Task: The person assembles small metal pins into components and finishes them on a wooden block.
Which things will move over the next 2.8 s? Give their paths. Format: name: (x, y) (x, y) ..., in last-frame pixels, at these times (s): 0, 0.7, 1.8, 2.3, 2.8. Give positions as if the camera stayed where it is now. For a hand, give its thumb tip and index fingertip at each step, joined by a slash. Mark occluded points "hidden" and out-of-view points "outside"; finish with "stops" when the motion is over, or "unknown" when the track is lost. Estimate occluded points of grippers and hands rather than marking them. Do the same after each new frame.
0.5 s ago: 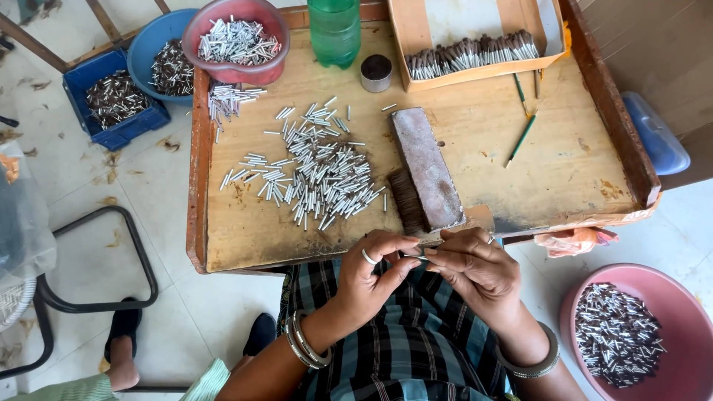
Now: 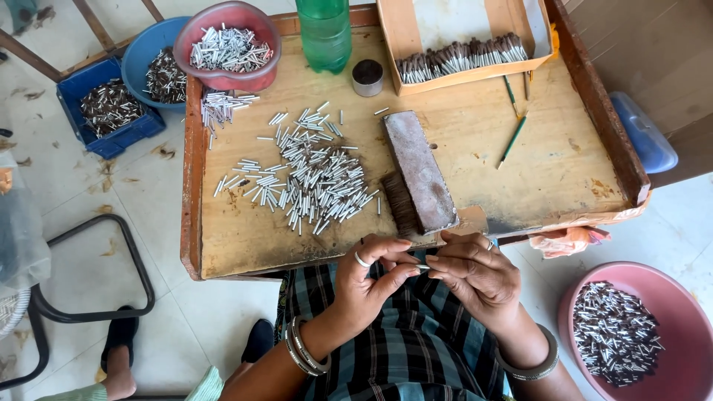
small thin silvery-white pin: (421, 266) hidden hidden (423, 270) (399, 243)
left hand: (414, 268)/(405, 244) (396, 242)/(390, 222) (405, 230)/(404, 180) (418, 275)/(429, 257) (396, 249)/(404, 251)
right hand: (431, 276)/(431, 261) (415, 237)/(419, 225) (412, 228)/(405, 208) (430, 274)/(426, 270) (402, 264)/(407, 249)

